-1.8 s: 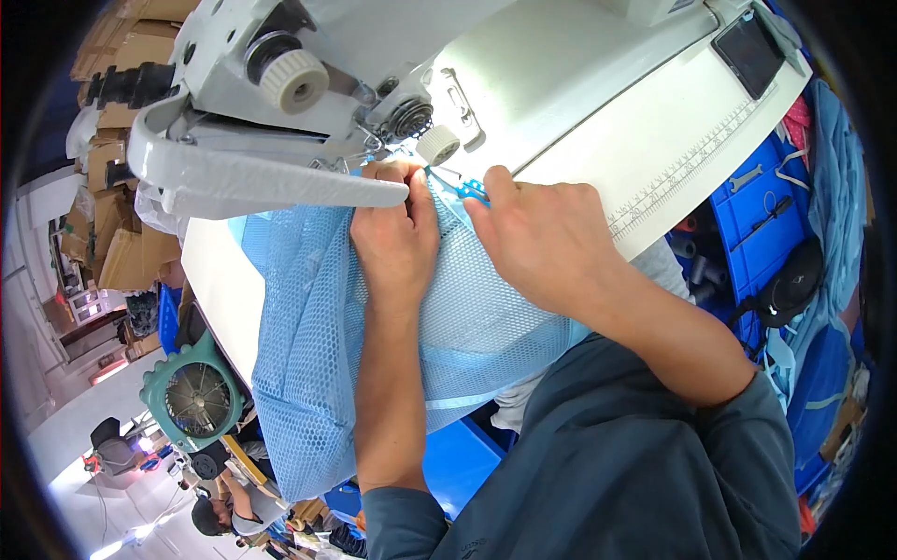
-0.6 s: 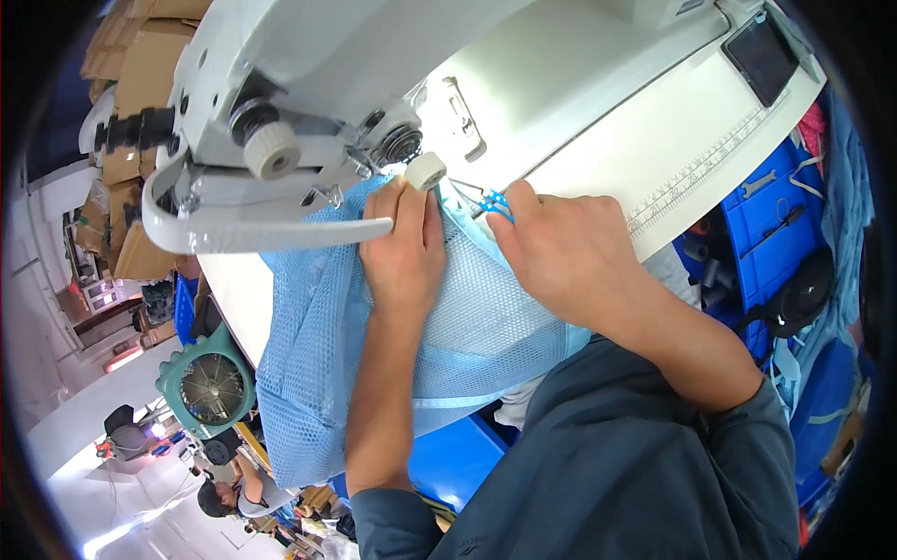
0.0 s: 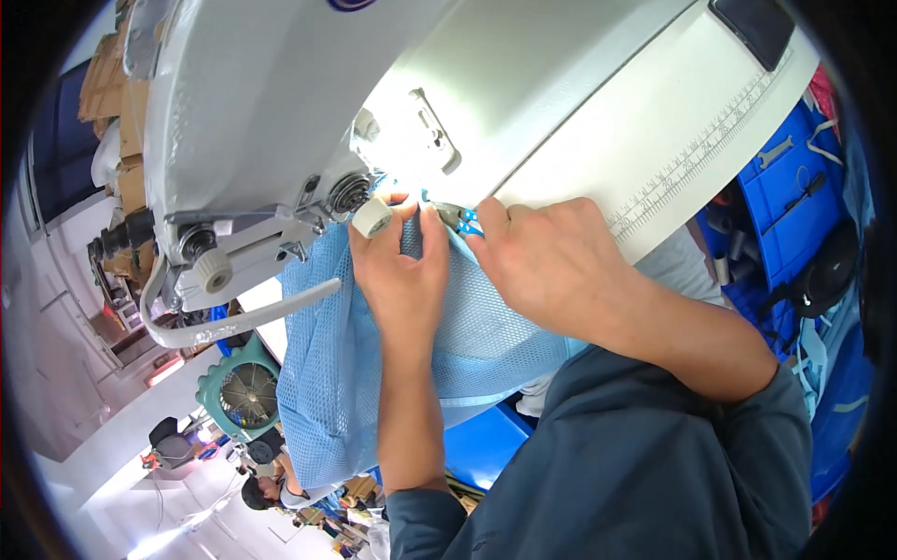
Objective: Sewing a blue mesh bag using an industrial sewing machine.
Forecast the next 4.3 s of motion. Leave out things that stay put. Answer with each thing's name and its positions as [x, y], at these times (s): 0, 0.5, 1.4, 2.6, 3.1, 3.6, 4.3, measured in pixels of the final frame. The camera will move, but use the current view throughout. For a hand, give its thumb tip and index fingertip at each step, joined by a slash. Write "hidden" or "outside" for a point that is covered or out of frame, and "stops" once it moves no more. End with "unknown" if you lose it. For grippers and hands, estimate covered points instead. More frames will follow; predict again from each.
blue thread snips: [468, 221] [466, 210] [544, 77] [567, 62] [473, 213] [466, 204] [450, 210]
left hand: [429, 214]/[417, 208] [417, 213]/[414, 215] [426, 210]/[416, 202] [414, 198]/[406, 193] [407, 204]/[404, 199] [398, 211]/[396, 205] [409, 207]/[405, 201]
right hand: [474, 245]/[504, 236] [473, 239]/[500, 228] [542, 99]/[550, 82] [585, 89]/[557, 47] [504, 238]/[508, 222] [500, 256]/[509, 245] [497, 241]/[486, 222]

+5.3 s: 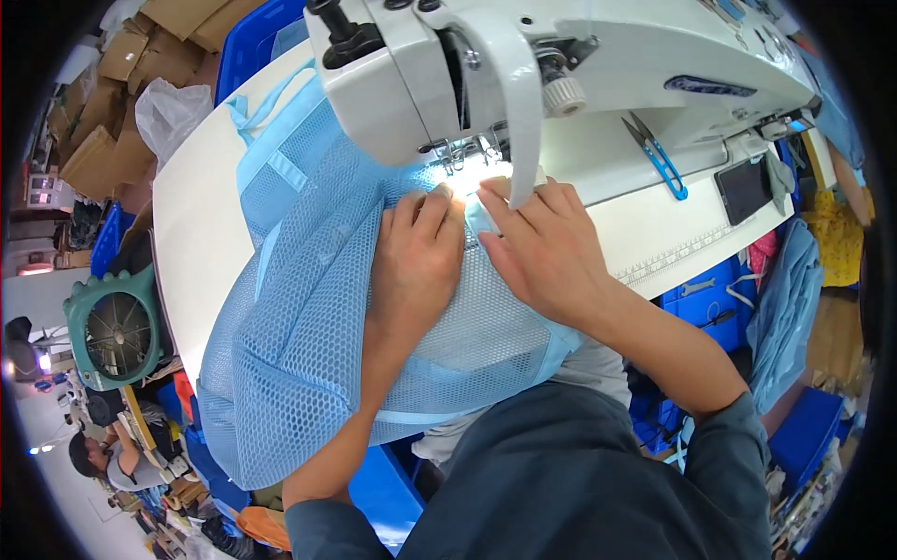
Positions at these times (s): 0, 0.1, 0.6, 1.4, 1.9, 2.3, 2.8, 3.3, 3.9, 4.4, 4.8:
right hand: [489, 253]/[482, 210] [484, 240]/[480, 194] [481, 243]/[479, 202] [482, 245]/[477, 204] [490, 242]/[480, 198] [479, 245]/[478, 206] [480, 238]/[478, 201] [477, 231]/[470, 185] [486, 208]/[485, 182] [486, 214]/[482, 175] [487, 210]/[481, 174]

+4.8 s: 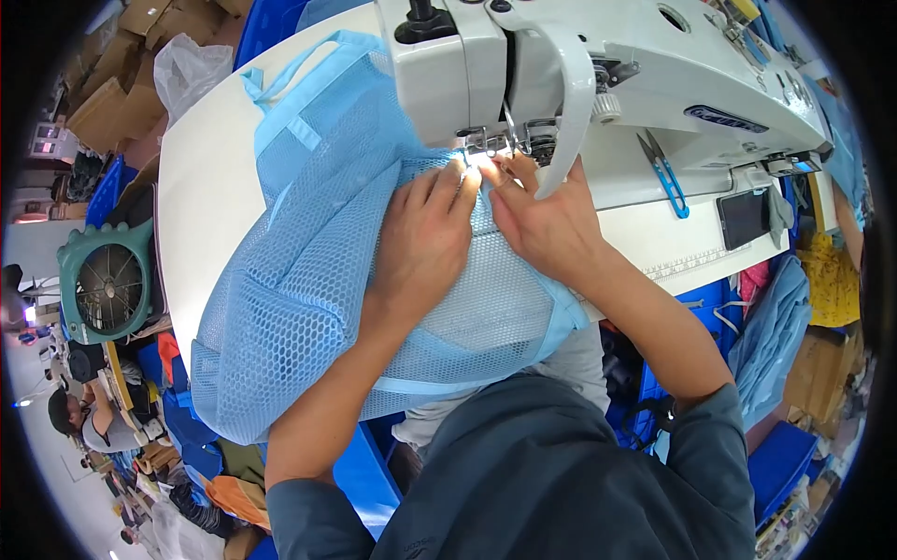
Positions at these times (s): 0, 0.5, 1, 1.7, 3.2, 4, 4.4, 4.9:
blue mesh bag: [356, 245] [355, 240] [356, 242] [356, 241] [314, 224] [324, 153] [326, 163] [299, 200]
left hand: [460, 217]/[471, 177] [452, 216]/[466, 182] [455, 209]/[464, 184] [449, 204]/[461, 177] [320, 218]/[331, 175] [437, 179]/[451, 160] [445, 177]/[462, 160] [450, 160]/[447, 153]
right hand: [497, 201]/[495, 167] [493, 195]/[482, 167] [543, 138]/[538, 129] [538, 124]/[533, 124] [532, 91]/[538, 87] [509, 172]/[513, 154] [497, 168]/[496, 155] [492, 164]/[497, 156]

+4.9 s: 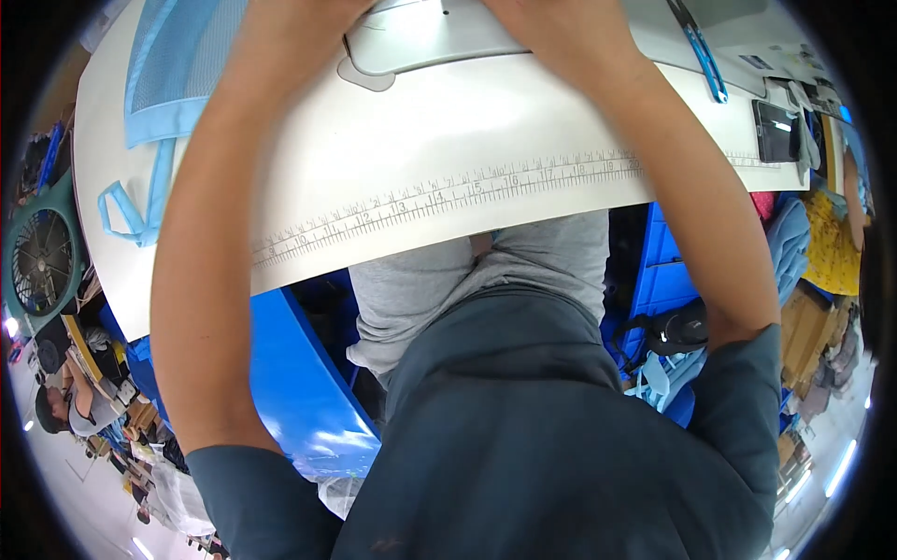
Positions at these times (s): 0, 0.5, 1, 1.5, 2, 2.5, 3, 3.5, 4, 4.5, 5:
blue mesh bag: [182, 63] [210, 32] [218, 8] outside outside outside [234, 126] [237, 148] [265, 153] [285, 169] [278, 163]
left hand: outside [394, 8]/outside [398, 13]/[408, 1] [398, 13]/outside [398, 5]/outside outside [302, 208]/[317, 150] [409, 43]/[416, 4] [399, 38]/[406, 3] [428, 46]/[429, 7] [422, 57]/[420, 13]
right hand: outside [462, 5]/outside [469, 15]/outside [475, 16]/outside [473, 19]/outside outside [502, 195]/[461, 126] [536, 221]/[514, 148] [514, 114]/[467, 89] [554, 135]/[521, 97] [551, 147]/[517, 103]

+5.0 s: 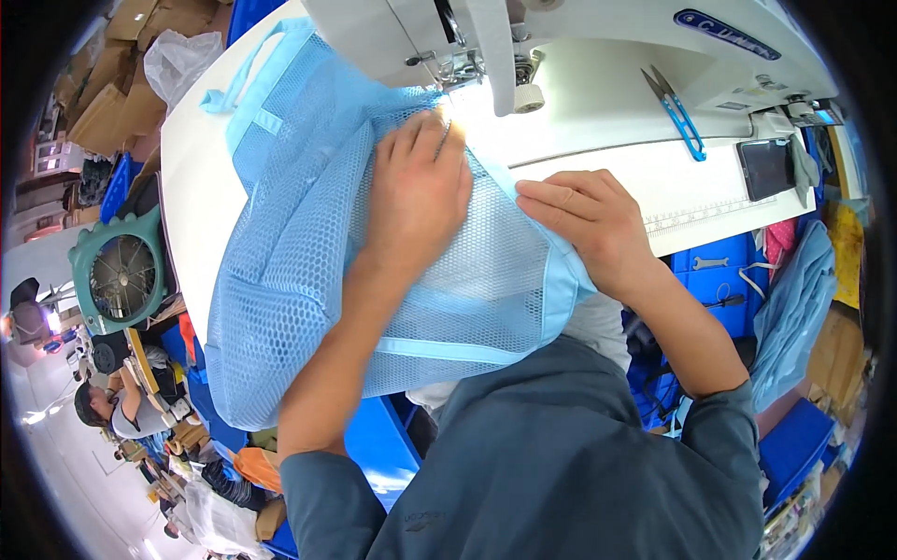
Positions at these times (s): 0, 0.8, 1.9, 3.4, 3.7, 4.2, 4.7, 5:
blue mesh bag: [364, 245] [356, 242] [345, 218] [341, 210] [338, 209] [341, 211] [337, 206] [337, 203]
right hand: [552, 231]/[525, 202] [551, 232]/[524, 200] [507, 205]/[495, 180] [512, 194]/[483, 160] [513, 191]/[483, 155] [514, 191]/[483, 154] [511, 188]/[480, 153] [508, 184]/[481, 149]

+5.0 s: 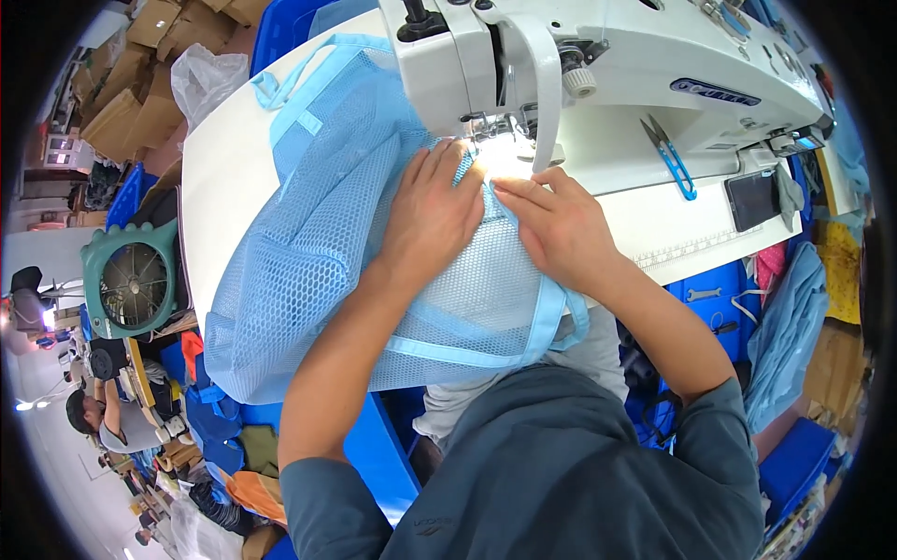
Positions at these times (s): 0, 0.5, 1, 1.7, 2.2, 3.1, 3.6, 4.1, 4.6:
left hand: [476, 195]/[476, 169] [475, 195]/[477, 168] [512, 212]/[516, 178] [507, 213]/[514, 183] [508, 212]/[505, 180] [525, 201]/[502, 173] stops
right hand: [522, 225]/[500, 193] [525, 215]/[507, 187] [522, 143]/[535, 136] [545, 128]/[537, 120] [538, 140]/[537, 133] [540, 152]/[538, 143] [540, 151]/[544, 142] [538, 148]/[542, 143] [535, 145]/[540, 142]

